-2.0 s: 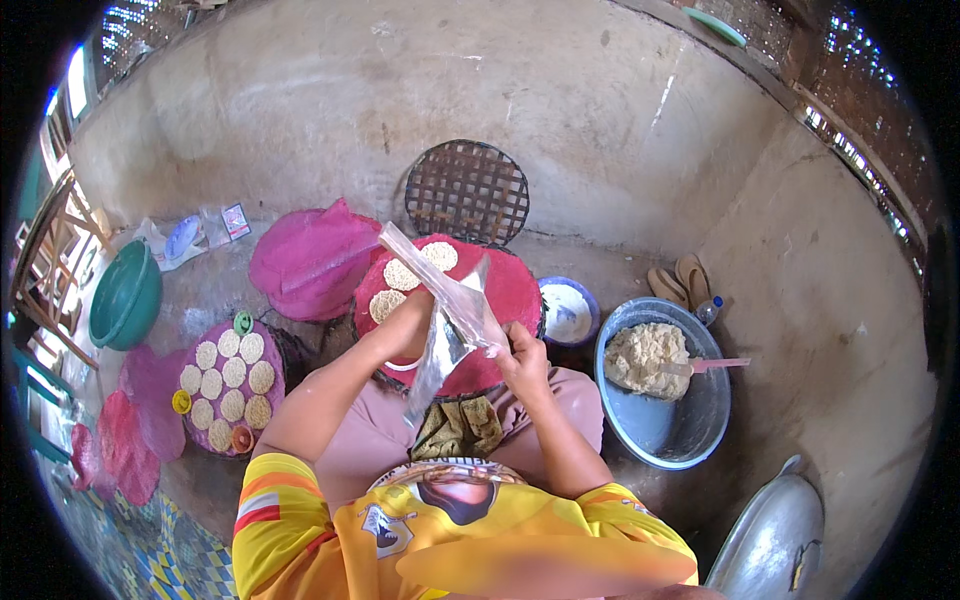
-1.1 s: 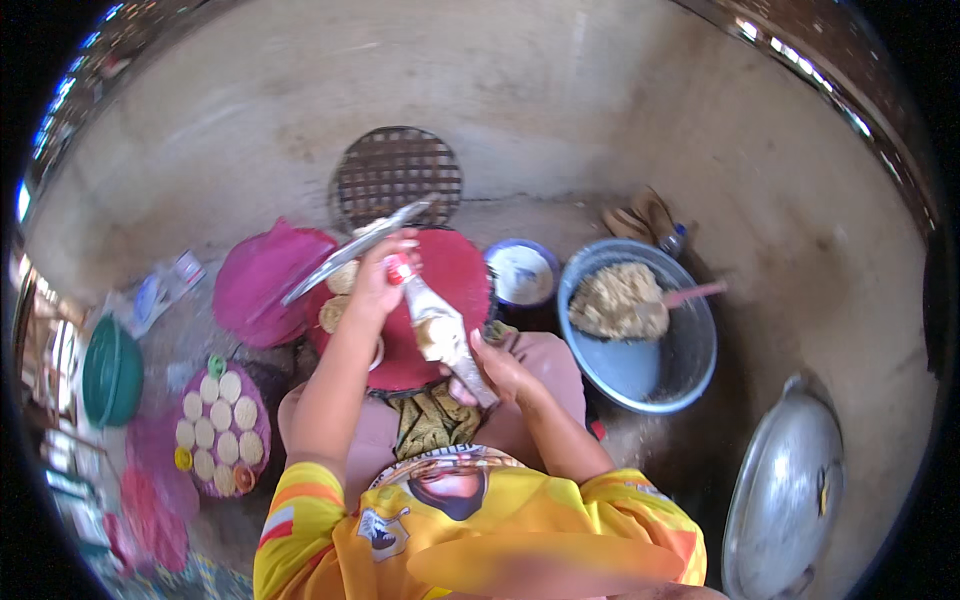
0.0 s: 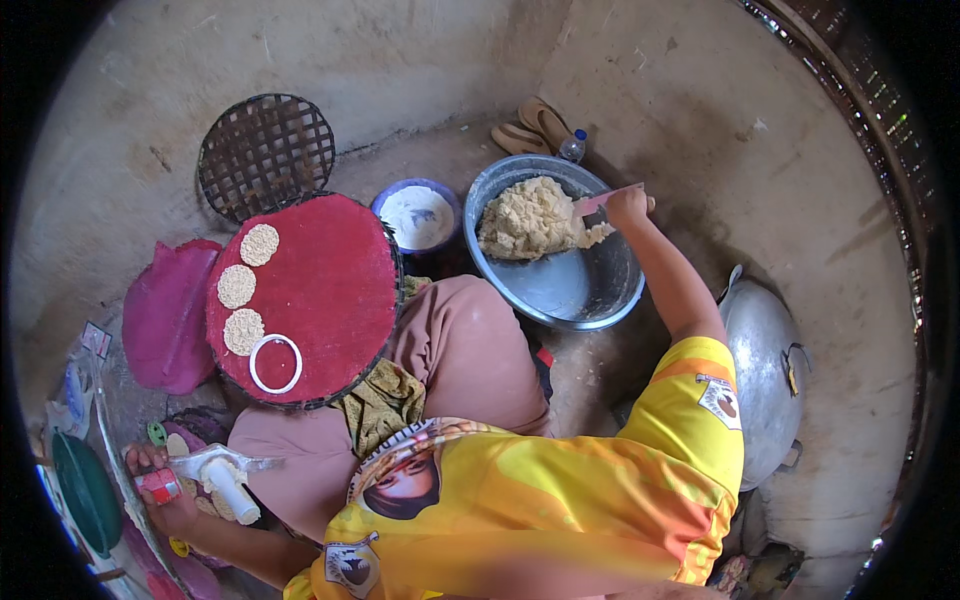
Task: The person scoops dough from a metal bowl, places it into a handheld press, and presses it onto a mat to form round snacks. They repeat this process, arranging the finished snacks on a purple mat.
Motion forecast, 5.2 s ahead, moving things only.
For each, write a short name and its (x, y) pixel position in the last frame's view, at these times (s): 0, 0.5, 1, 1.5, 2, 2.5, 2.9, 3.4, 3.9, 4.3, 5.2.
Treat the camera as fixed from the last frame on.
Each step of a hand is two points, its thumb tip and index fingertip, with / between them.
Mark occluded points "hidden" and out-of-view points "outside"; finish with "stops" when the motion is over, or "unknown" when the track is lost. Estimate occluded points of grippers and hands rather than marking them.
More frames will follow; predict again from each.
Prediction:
metal press handle with red can barrel: (135, 487) (134, 480) (143, 471) (135, 462) (262, 343) (256, 334) (232, 323) (224, 322) (195, 317) (213, 305) (88, 369)
press handle with white plunger: (222, 477) (223, 472) (229, 467) (216, 464) (309, 415) (262, 415) (247, 400) (238, 400) (225, 385) (242, 377) (217, 437)
flat dough knife: hidden hidden hidden (575, 243) (341, 249) (281, 329) (273, 275) (270, 223) (302, 221) (299, 292) hidden
left hand: (142, 497)/(137, 449) (133, 469)/(128, 438) (159, 456)/(140, 424) (166, 455)/(136, 422) (257, 294)/(261, 257) (221, 304)/(240, 292) (225, 295)/(219, 276) (204, 304)/(193, 288) (178, 293)/(175, 274) (201, 279)/(189, 263) (108, 390)/(120, 341)
right hand: (614, 211)/(616, 209) (591, 230)/(594, 232) (578, 235)/(581, 236) (591, 232)/(595, 224) (409, 274)/(386, 253) (331, 321)/(320, 310) (363, 260)/(330, 242) (354, 204)/(335, 189) (365, 226)/(360, 202) (342, 301)/(331, 275) (552, 185)/(552, 181)

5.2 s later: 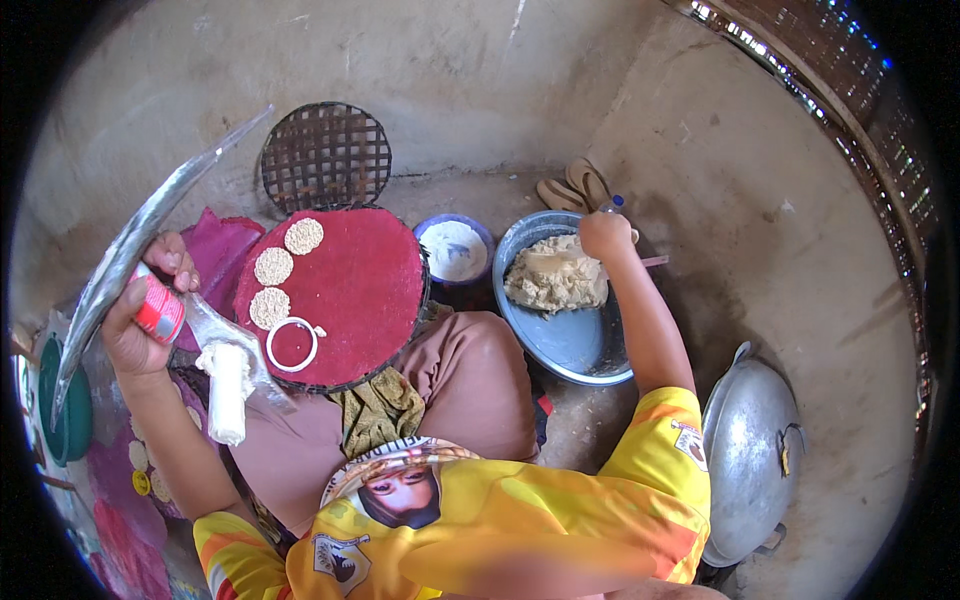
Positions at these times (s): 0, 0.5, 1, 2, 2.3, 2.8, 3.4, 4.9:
metal press handle with red can barrel: (132, 270) (224, 303) (224, 356) (284, 331) (299, 325) (321, 288) (328, 318) (328, 307)
press handle with white plunger: (228, 372) (322, 408) (373, 296) (337, 316) (309, 351) (366, 309) (346, 281) (338, 281)
left hand: (145, 293)/(168, 262) (216, 327)/(265, 311) (229, 342)/(214, 325) (288, 349)/(273, 328) (302, 361)/(291, 338) (325, 330)/(284, 303) (330, 340)/(386, 328) (340, 323)/(372, 338)
right hand: (582, 242)/(582, 239) (430, 288)/(422, 292) (343, 266)/(351, 243) (315, 281)/(318, 248) (304, 353)/(299, 292) (315, 188)/(319, 104) (301, 230)/(304, 228) (272, 221)/(292, 233)

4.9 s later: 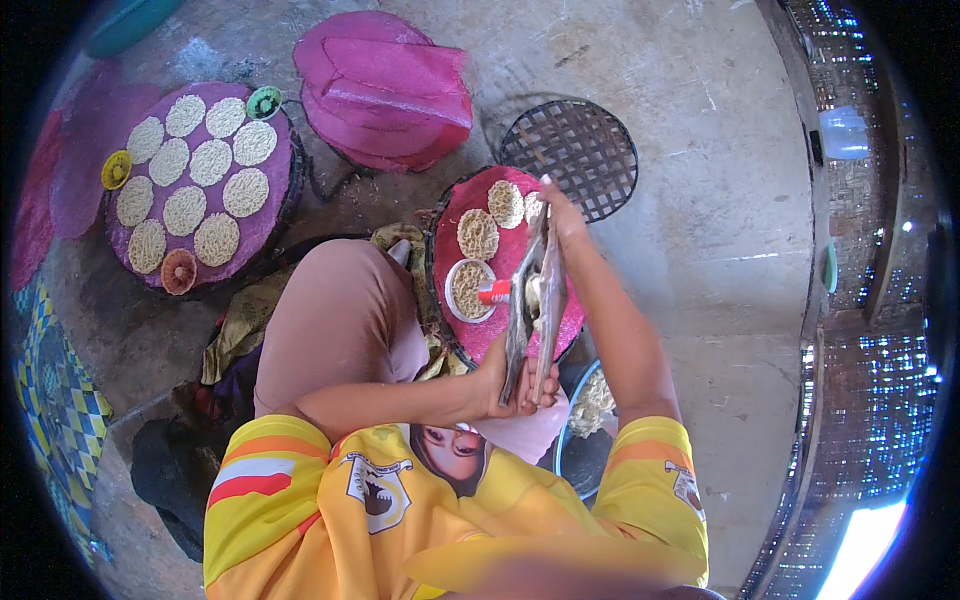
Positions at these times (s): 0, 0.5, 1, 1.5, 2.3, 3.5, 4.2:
metal press handle with red can barrel: (518, 292) (542, 295) (630, 329) (635, 335) (545, 290) (549, 275) (601, 358)
press handle with white plunger: (550, 292) (579, 289) (661, 362) (665, 364) (571, 298) (574, 269) (619, 373)
white ring mold: (471, 291) (471, 291) (471, 287) (510, 276) stops
left hand: (520, 320)/(552, 371) (546, 322)/(550, 382) (601, 356)/(597, 434) (603, 349)/(603, 433) (562, 331)/(569, 359) (568, 318)/(559, 335) (574, 365)/(550, 405)
right hand: (545, 175)/(534, 195) (623, 205)/(588, 199) (446, 312)/(516, 262) (484, 298)/(553, 257) (567, 210)/(565, 205) (590, 224)/(553, 219) (680, 358)/(657, 327)

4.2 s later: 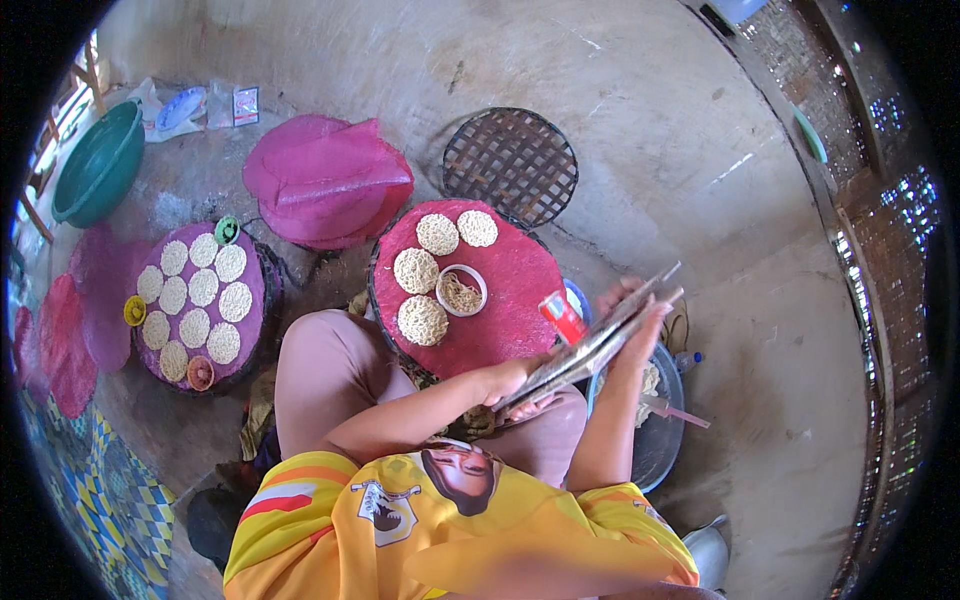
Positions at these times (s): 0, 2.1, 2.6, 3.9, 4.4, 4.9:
metal press handle with red can barrel: (578, 339) (513, 253) (323, 265) (233, 240) (225, 257) (231, 271)
press handle with white plunger: (603, 348) (528, 365) (381, 361) (297, 339) stops
left hand: (556, 356)/(542, 403) (553, 268)/(554, 261) (365, 306)/(369, 243) (290, 287)/(287, 240) (282, 289)/(280, 242) (282, 294)/(280, 244)
right hand: (662, 306)/(629, 285) (554, 372)/(538, 380) (642, 401)/(642, 402) (654, 422)/(655, 423) (642, 416)/(642, 417) (628, 411)/(627, 413)

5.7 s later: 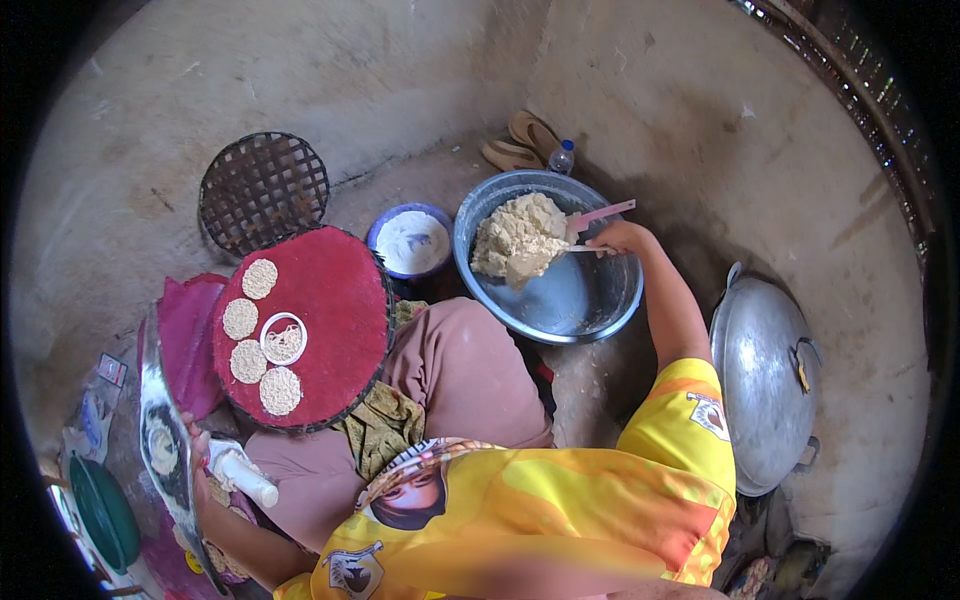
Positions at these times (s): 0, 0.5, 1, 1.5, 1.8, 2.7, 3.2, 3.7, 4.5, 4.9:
metal press handle with red can barrel: (165, 442) (194, 377) (230, 368) (256, 370) (252, 398) (266, 374) (233, 371) (234, 371) (262, 363) (225, 369)
press handle with white plunger: (237, 468) (252, 442) (271, 472) (252, 462) (284, 480) (302, 445) (292, 441) (285, 440) (297, 444) (274, 446)
flat dough knife: (578, 249) (629, 173) (503, 189) (277, 338) (225, 434) (181, 360) (158, 314) (275, 373) (253, 331) (264, 356)
left hand: (201, 440)/(165, 408) (238, 403)/(217, 353) (228, 344)/(240, 313) (255, 361)/(234, 337) (253, 353)/(265, 329) (244, 335)/(263, 313) (246, 343)/(236, 322) (218, 342)/(224, 327) (253, 327)/(251, 304) (253, 356)/(251, 334)
right hand: (586, 245)/(600, 254) (643, 174)/(655, 194) (530, 179)/(533, 201) (336, 274)/(360, 245) (297, 345)/(297, 328) (290, 252)/(300, 215) (296, 224)/(306, 196) (369, 350)/(319, 335) (344, 317)/(311, 303) (373, 324)/(325, 318)

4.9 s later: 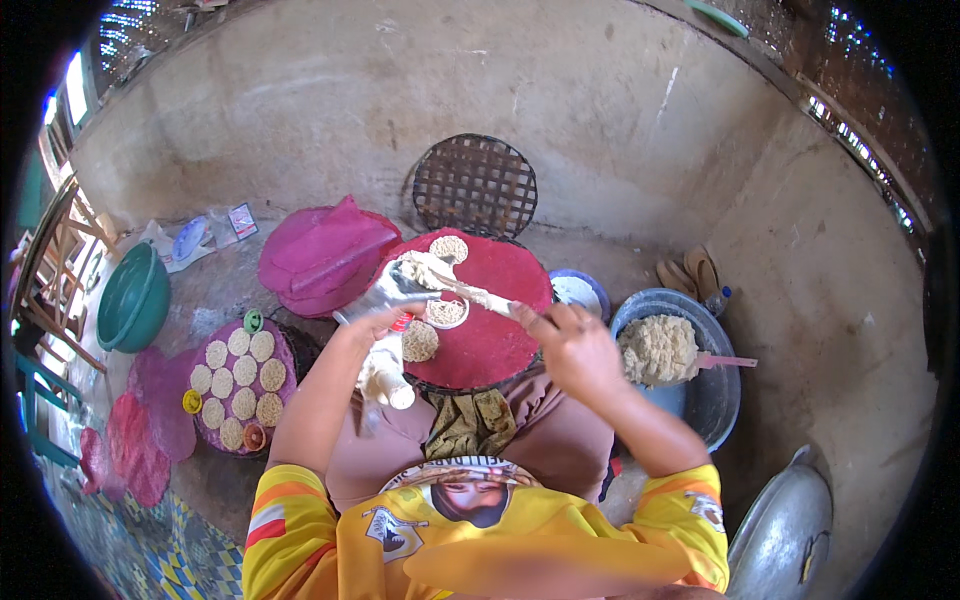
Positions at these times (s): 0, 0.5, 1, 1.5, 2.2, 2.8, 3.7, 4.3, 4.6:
metal press handle with red can barrel: (393, 291) (434, 306) (424, 288) (426, 296) (354, 278) (468, 287) (459, 322) (524, 284) (488, 286)
press handle with white plunger: (386, 375) (389, 369) (399, 356) (406, 375) (425, 371) (516, 404) (502, 356) (571, 318) (545, 283)
flat dough knife: (483, 298) (490, 309) (485, 309) (512, 315) (639, 397) (654, 420) (654, 420) hidden hidden
left hand: (427, 299)/(434, 283) (428, 296)/(416, 275) (427, 275)/(416, 246) (449, 261)/(461, 256) (344, 313)/(352, 304) (445, 300)/(482, 308) (448, 363)/(450, 337) (481, 322)/(535, 324) (477, 319)/(564, 345)
right hand: (553, 336)/(524, 308) (554, 325)/(528, 301) (519, 344)/(514, 318) (537, 343)/(536, 326) (654, 387)/(657, 388) (507, 360)/(486, 357) (499, 372)/(521, 327) (595, 205)/(584, 138) (524, 193)/(505, 169)

